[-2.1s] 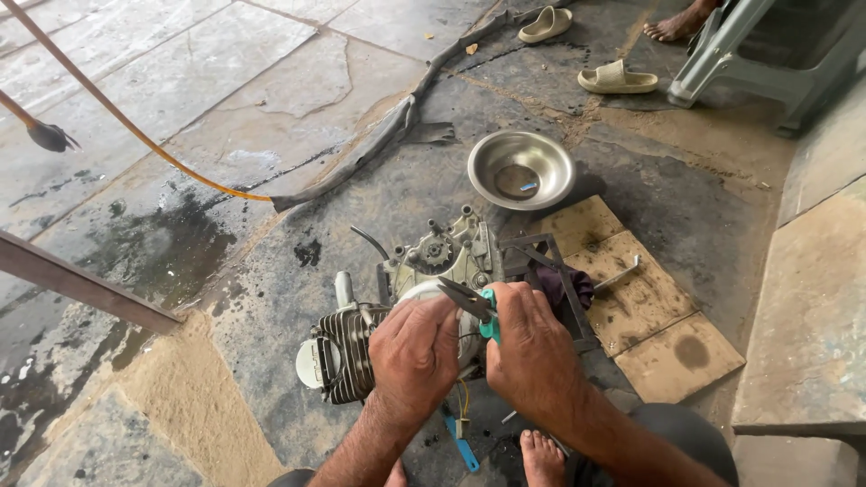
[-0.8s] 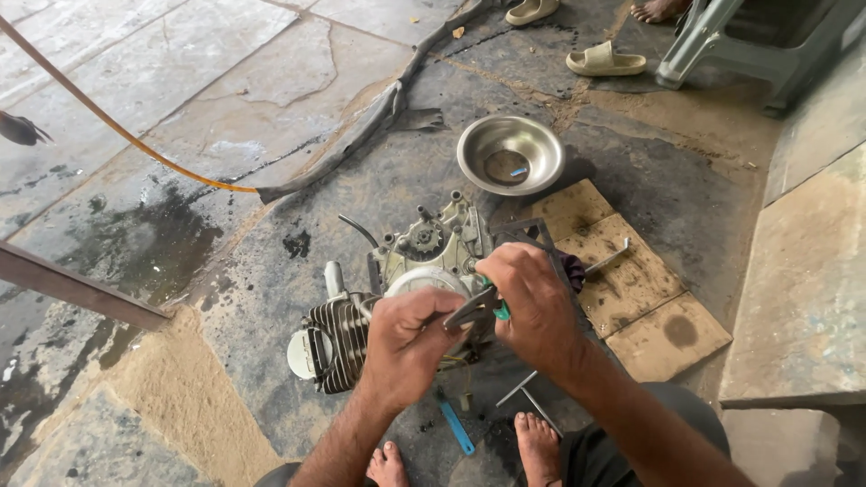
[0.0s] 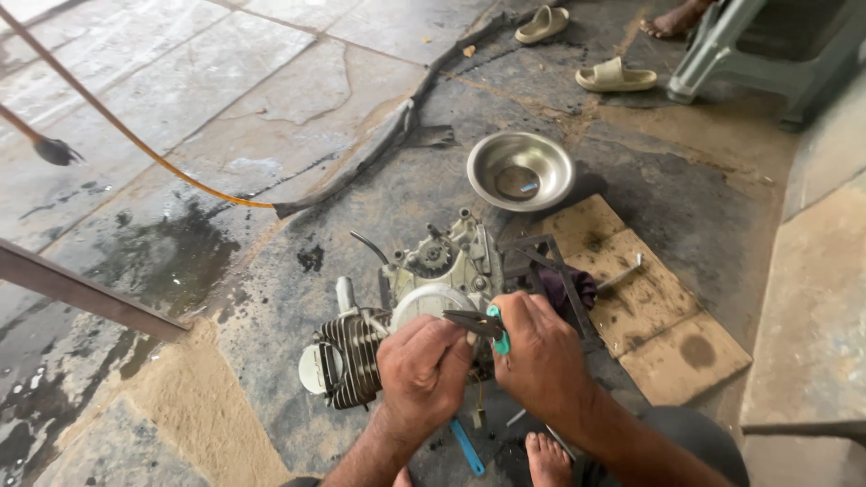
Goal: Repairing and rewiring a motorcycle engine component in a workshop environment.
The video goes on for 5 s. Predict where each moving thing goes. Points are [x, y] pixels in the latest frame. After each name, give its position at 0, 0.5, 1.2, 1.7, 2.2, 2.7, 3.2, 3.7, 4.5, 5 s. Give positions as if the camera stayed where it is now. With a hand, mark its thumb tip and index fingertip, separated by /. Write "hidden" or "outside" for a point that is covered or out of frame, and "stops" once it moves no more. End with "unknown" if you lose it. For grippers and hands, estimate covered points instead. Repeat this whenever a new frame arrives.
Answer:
teal-handled needle-nose pliers: [490, 326] [488, 356] [535, 312] [515, 303] [688, 221] [591, 272] [568, 279] [613, 207] [563, 250] [557, 252]
multicolored wire bundle with connector: [468, 372] [461, 393] [494, 342] [497, 355] [488, 328] [478, 377] [365, 384] [342, 374] [399, 376] [374, 394]
left hand: [465, 337]/[461, 332] [470, 341]/[466, 318] [513, 349]/[495, 346] [505, 336]/[483, 360] [491, 343]/[466, 366] [475, 334]/[478, 327] [289, 293]/[305, 282] [230, 275]/[249, 271] [363, 304]/[365, 294] [305, 286]/[319, 280]
right hand: [495, 339]/[494, 312] [473, 390]/[473, 369] [512, 321]/[509, 289] [486, 296]/[491, 295] [670, 201]/[663, 210] [575, 280]/[571, 261] [554, 289]/[550, 273] [605, 199]/[593, 202] [551, 258]/[557, 250] [529, 271]/[517, 247]

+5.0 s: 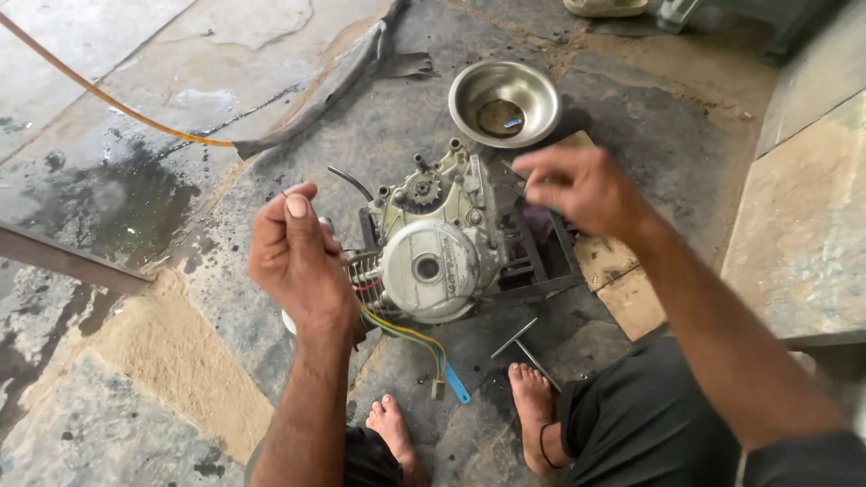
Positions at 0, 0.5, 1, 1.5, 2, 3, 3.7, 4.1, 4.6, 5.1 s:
multicolored wire bundle with connector: [379, 314] [376, 308] [440, 273] [472, 254] [476, 263] [462, 271] [452, 286] [475, 290] [452, 282] [460, 284]
left hand: [298, 200]/[311, 195] [254, 190]/[276, 187] [383, 187]/[394, 183] [474, 207]/[478, 191] [480, 214]/[486, 208] [442, 194]/[460, 188] [470, 232]/[474, 233] [452, 223]/[433, 246] [429, 214]/[420, 182] [466, 234]/[461, 234]
right hand: [533, 190]/[521, 164] [449, 303]/[435, 284] [486, 215]/[470, 215] [486, 224]/[482, 228] [480, 234]/[478, 236] [490, 226]/[484, 253] [476, 247]/[467, 263] [471, 244]/[471, 230] [468, 243]/[467, 244] [464, 250]/[460, 256]

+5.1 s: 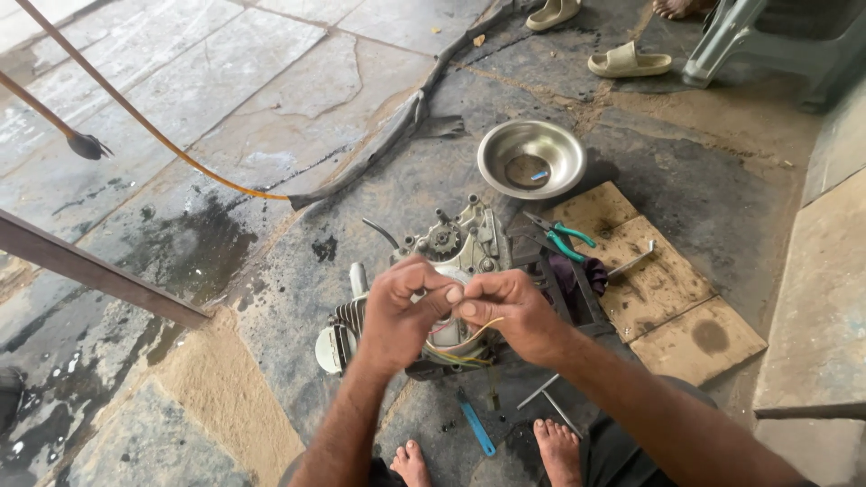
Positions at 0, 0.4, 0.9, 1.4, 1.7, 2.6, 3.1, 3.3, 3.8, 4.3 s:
multicolored wire bundle with connector: [457, 341] [457, 347] [448, 338] [468, 347] [466, 339] [458, 335] [469, 313] [500, 298] [489, 333] [493, 334]
left hand: [461, 295]/[457, 295] [420, 277]/[412, 302] [441, 274]/[450, 246] [452, 276]/[439, 296] [441, 266]/[426, 293] [477, 265]/[472, 271] [433, 238]/[424, 252] [513, 288]/[491, 251] [490, 265]/[485, 251] [491, 284]/[496, 264]
right hand: [463, 309]/[459, 315] [456, 302]/[459, 299] [463, 296]/[460, 302] [458, 304]/[470, 310] [471, 295]/[467, 287] [471, 290]/[476, 287] [493, 266]/[495, 267] [498, 261]/[501, 263] [547, 236]/[537, 226] [531, 244]/[520, 289]

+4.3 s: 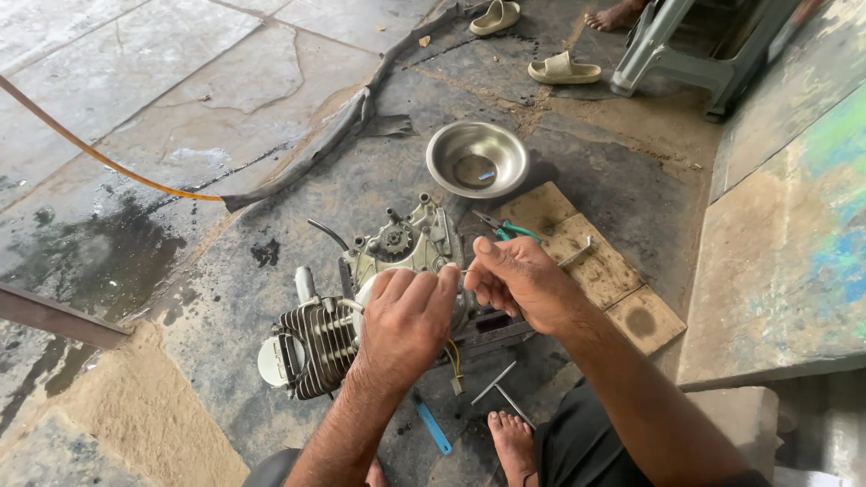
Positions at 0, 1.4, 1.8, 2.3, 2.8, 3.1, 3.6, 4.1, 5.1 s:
multicolored wire bundle with connector: [449, 335] [436, 350] [429, 353] [433, 358] [437, 360] [431, 344] [404, 331] [420, 326] [429, 327]
left hand: [446, 284]/[451, 264] [429, 314]/[439, 298] [433, 307]/[423, 321] [433, 304]/[431, 304] [438, 318]/[439, 311] [433, 291]/[427, 303] [335, 258]/[345, 264] [402, 272]/[400, 261] [416, 283]/[415, 270]
right hand: [485, 243]/[475, 288] [461, 296]/[459, 319] [463, 305]/[454, 292] [479, 265]/[454, 293] [456, 313]/[457, 314] [459, 292]/[456, 281] [463, 272]/[465, 313] [442, 285]/[434, 266] [445, 290]/[434, 273]

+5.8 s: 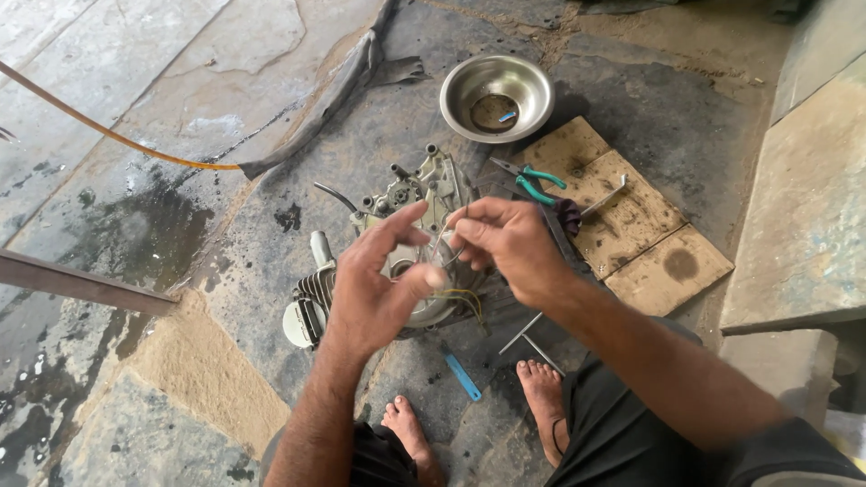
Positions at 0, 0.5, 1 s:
multicolored wire bundle with connector: [447, 277] [405, 233] [396, 206]
left hand: [440, 268]/[416, 208] [403, 243]/[389, 201] [384, 230]/[384, 207]
right hand: [462, 224]/[452, 224] [471, 246]/[465, 235] [472, 239]/[467, 213]

